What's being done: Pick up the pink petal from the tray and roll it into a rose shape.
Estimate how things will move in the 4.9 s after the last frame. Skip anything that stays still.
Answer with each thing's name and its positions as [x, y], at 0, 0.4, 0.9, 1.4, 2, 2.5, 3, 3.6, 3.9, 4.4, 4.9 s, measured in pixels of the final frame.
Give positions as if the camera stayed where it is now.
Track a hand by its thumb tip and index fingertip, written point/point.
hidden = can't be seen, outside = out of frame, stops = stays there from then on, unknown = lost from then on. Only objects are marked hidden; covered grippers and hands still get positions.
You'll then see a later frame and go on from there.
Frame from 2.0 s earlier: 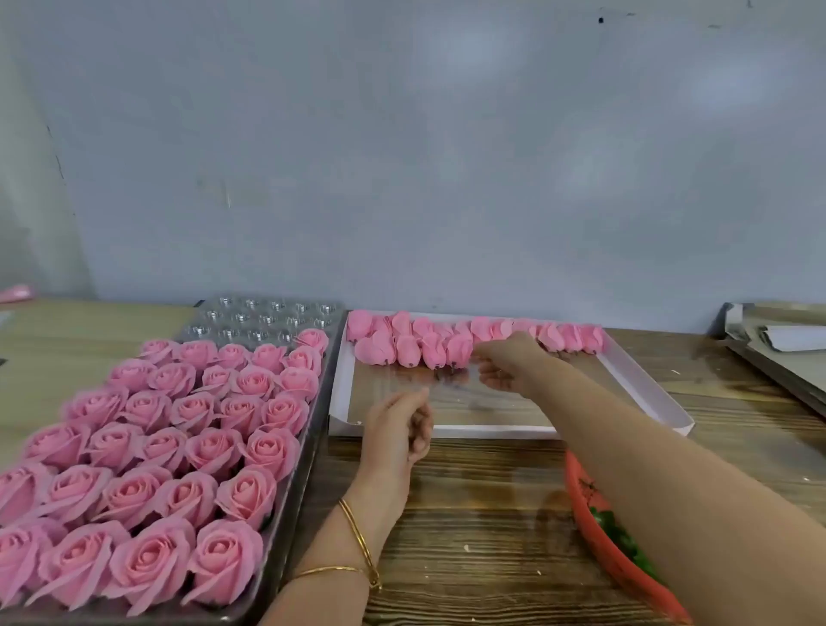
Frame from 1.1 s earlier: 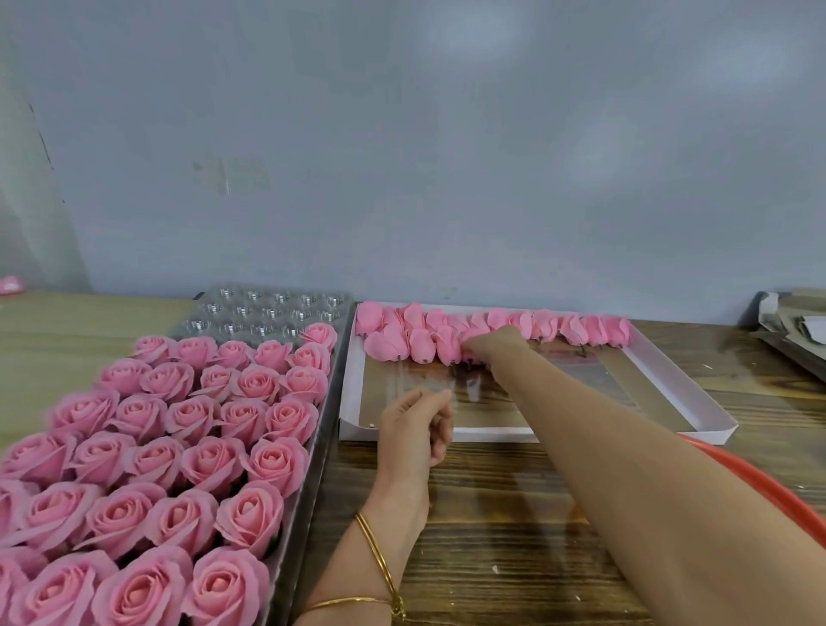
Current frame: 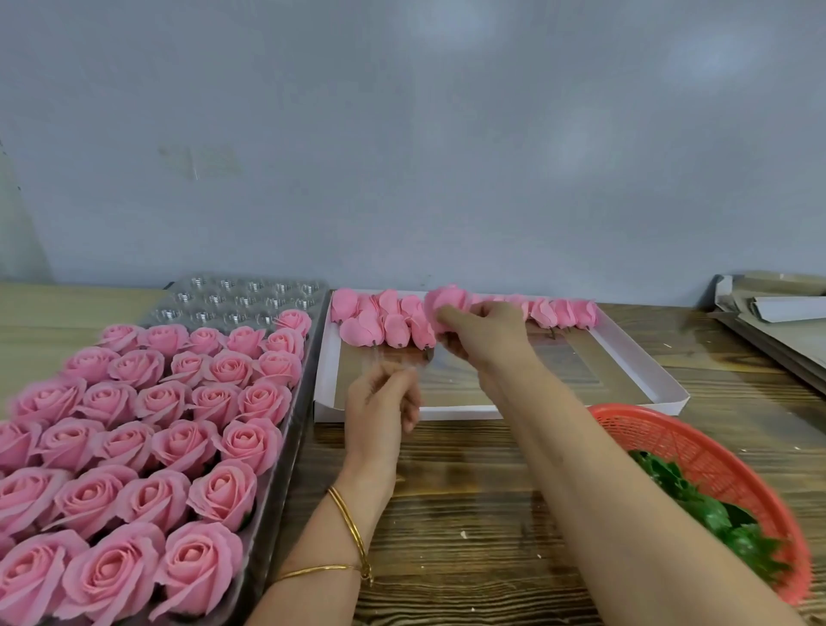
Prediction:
pink soap rose bud: [445, 306] [433, 369] [418, 381] [415, 388] [422, 396] [406, 385] [410, 388] [425, 388] [421, 389] [417, 389] [403, 385]
left hand: [412, 372]/[419, 387] [430, 356]/[423, 352] [465, 394]/[458, 376] [457, 384]/[442, 392] [461, 382]/[460, 397] [454, 381]/[450, 379] [466, 393]/[450, 385] [426, 415]/[441, 380] [438, 390]/[446, 392] [438, 384]/[447, 394] [443, 372]/[447, 386]
right hand: [439, 319]/[459, 327] [414, 384]/[421, 388] [420, 412]/[419, 379] [434, 379]/[441, 378] [451, 372]/[439, 392] [414, 445]/[413, 400] [411, 425]/[403, 380] [419, 416]/[402, 399] [415, 423]/[397, 391] [410, 419]/[401, 393] [409, 426]/[396, 409]

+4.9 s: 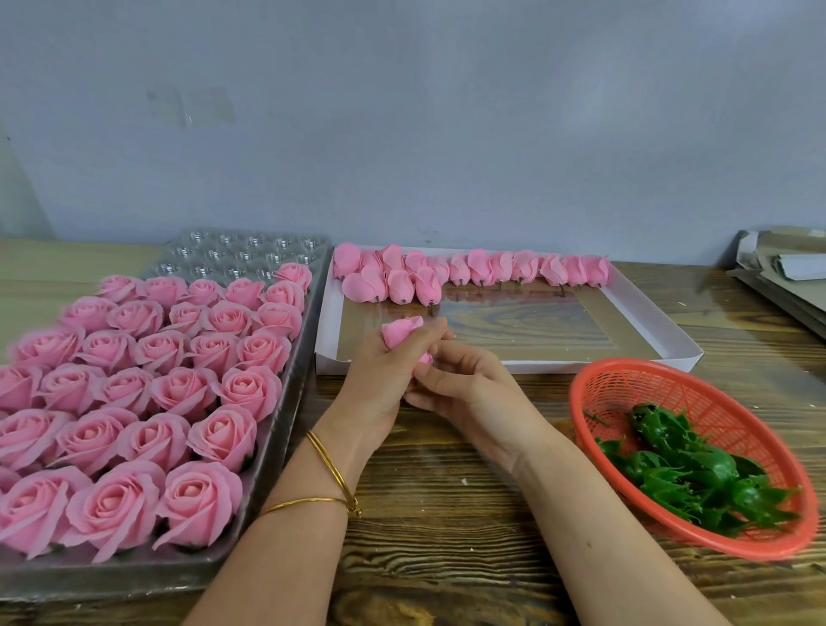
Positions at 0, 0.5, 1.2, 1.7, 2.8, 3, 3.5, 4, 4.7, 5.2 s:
pink soap rose bud: [404, 334] [405, 335] [394, 337] [396, 352] [391, 333] [394, 335] [392, 332] [392, 331] [397, 333] [383, 325]
left hand: [445, 322]/[449, 336] [456, 326]/[450, 342] [431, 322]/[444, 306] [429, 324]/[429, 338] [427, 307]/[418, 320] [430, 306]/[425, 328] [429, 307]/[424, 329] [429, 310]/[427, 341] [434, 314]/[432, 336] [401, 294]/[413, 336]
right hand: [410, 375]/[397, 359] [414, 385]/[403, 359] [387, 315]/[389, 317] [388, 335]/[386, 302] [401, 387]/[402, 329] [391, 386]/[398, 331] [391, 377]/[396, 326] [396, 379]/[389, 339] [394, 385]/[390, 329] [385, 380]/[397, 316]

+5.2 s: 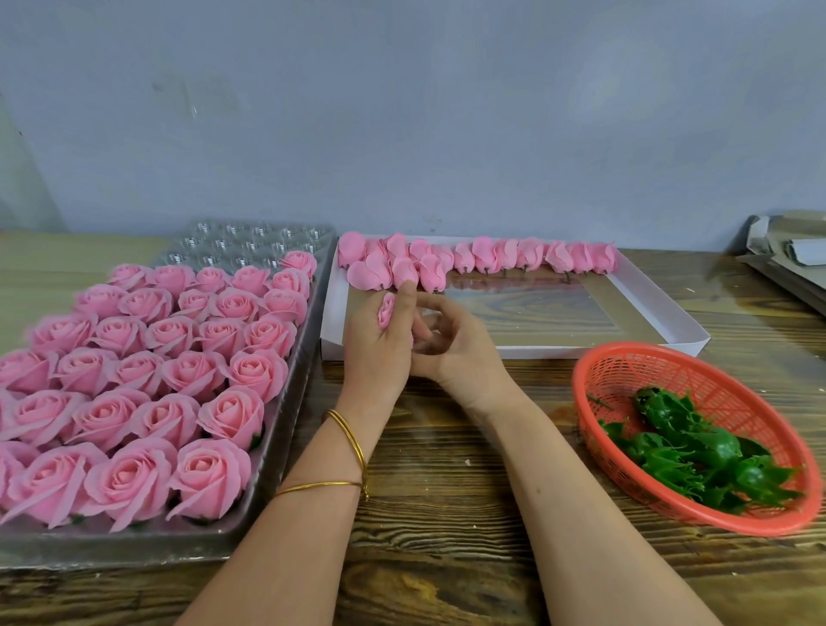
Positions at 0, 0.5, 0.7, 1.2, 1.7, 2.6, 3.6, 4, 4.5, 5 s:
pink soap rose bud: [387, 310] [396, 313] [398, 314] [391, 310] [396, 317] [392, 309] [415, 323] [400, 323] [387, 311] [385, 312]
left hand: [405, 279]/[417, 321] [435, 296]/[430, 315] [437, 297]/[435, 327] [418, 283]/[424, 317] [435, 296]/[445, 316] [420, 288]/[424, 303] [450, 306]/[447, 326] [444, 305]/[443, 323] [430, 285]/[419, 309] [433, 288]/[431, 309]
right hand: [389, 363]/[401, 301] [400, 366]/[401, 306] [404, 362]/[399, 312] [391, 361]/[402, 302] [401, 364]/[398, 305] [420, 332]/[424, 280] [399, 324]/[404, 298] [410, 311]/[399, 312] [396, 368]/[395, 320] [390, 354]/[383, 314]

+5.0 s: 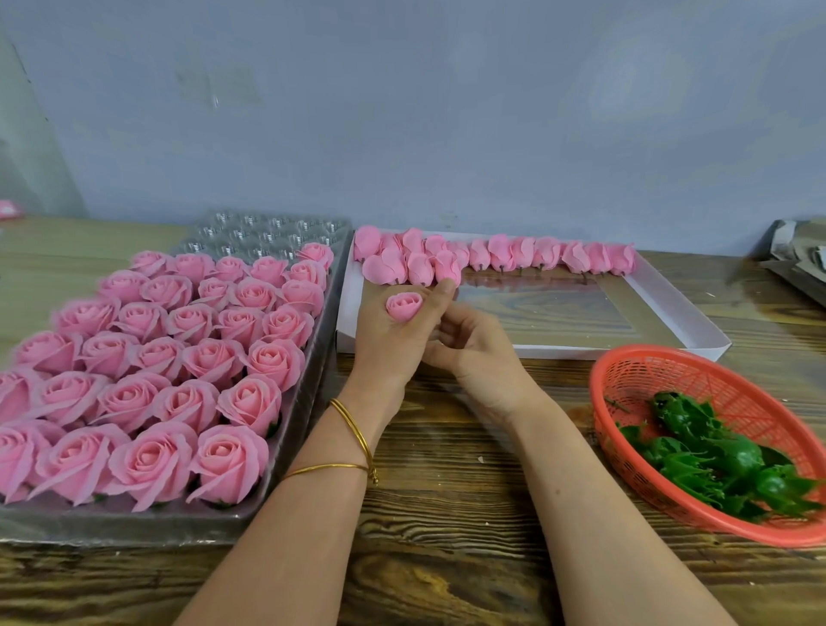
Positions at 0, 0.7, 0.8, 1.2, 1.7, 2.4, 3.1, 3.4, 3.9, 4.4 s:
pink soap rose bud: [403, 306] [403, 302] [401, 303] [400, 303] [404, 303] [405, 302] [401, 300] [405, 301] [406, 306] [415, 321]
left hand: [452, 284]/[448, 304] [443, 275]/[440, 289] [441, 273]/[439, 296] [438, 271]/[431, 312] [442, 272]/[435, 296] [436, 275]/[441, 290] [430, 275]/[437, 290] [447, 278]/[443, 292] [434, 280]/[430, 310] [457, 296]/[459, 319]
right hand: [406, 348]/[400, 308] [403, 348]/[407, 314] [403, 346]/[403, 314] [405, 353]/[397, 314] [404, 345]/[404, 314] [409, 347]/[412, 315] [408, 348]/[408, 310] [406, 344]/[408, 313] [436, 304]/[433, 302] [416, 306]/[424, 299]

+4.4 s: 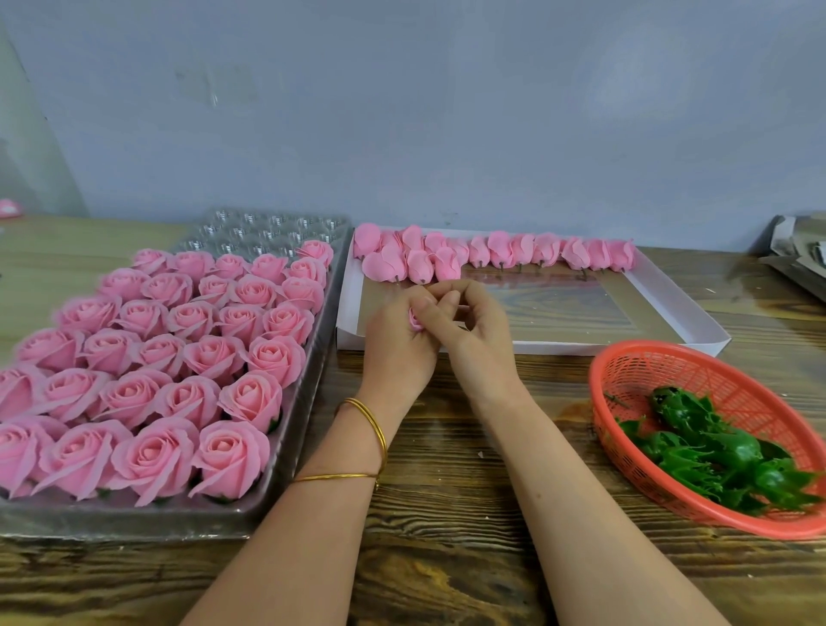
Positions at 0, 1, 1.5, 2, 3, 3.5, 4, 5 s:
pink soap rose bud: [414, 318] [408, 305] [403, 300] stops
left hand: [457, 293]/[459, 315] [440, 276]/[440, 311] [441, 269]/[447, 286] [443, 282]/[436, 305] [443, 284]/[443, 295] [433, 270]/[454, 286] [434, 271]/[452, 293] [429, 272]/[449, 292]
right hand: [416, 303]/[424, 296] [438, 327]/[418, 299] [408, 341]/[415, 298] [410, 341]/[412, 284] [412, 336]/[412, 284] [402, 328]/[418, 281] [412, 331]/[413, 288] [402, 335]/[413, 287]

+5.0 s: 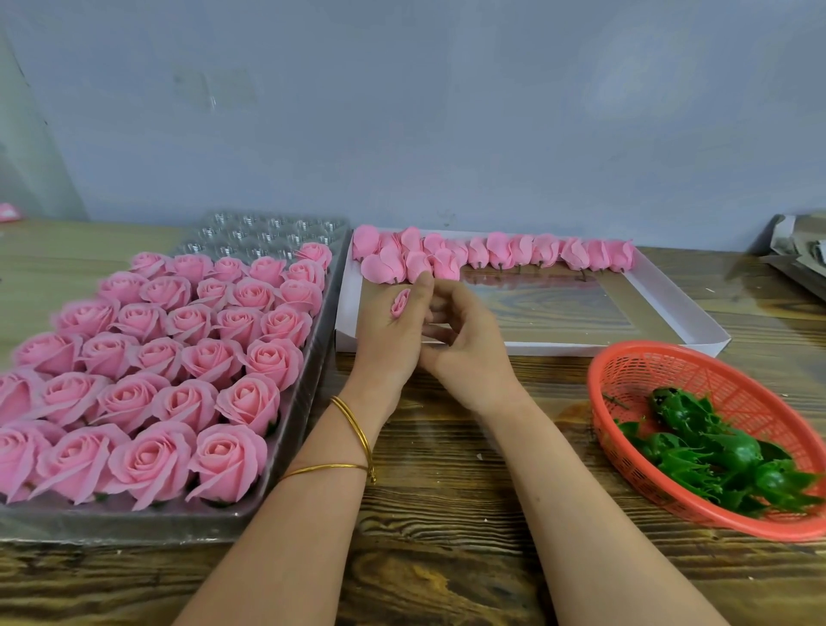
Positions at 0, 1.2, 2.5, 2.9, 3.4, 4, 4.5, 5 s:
pink soap rose bud: [400, 302] [403, 307] [397, 304] [411, 315] [410, 320] [383, 299] [399, 300] [398, 299]
left hand: [427, 273]/[447, 294] [442, 284]/[442, 306] [431, 280]/[450, 293] [435, 292]/[441, 316] [442, 298]/[443, 330] [410, 267]/[417, 298] [443, 283]/[428, 283] [434, 278]/[427, 284]
right hand: [400, 337]/[411, 289] [413, 337]/[415, 289] [410, 329]/[417, 292] [416, 299]/[419, 294] [406, 312]/[418, 288] [397, 351]/[401, 313] [407, 341]/[400, 311] [397, 354]/[403, 316]

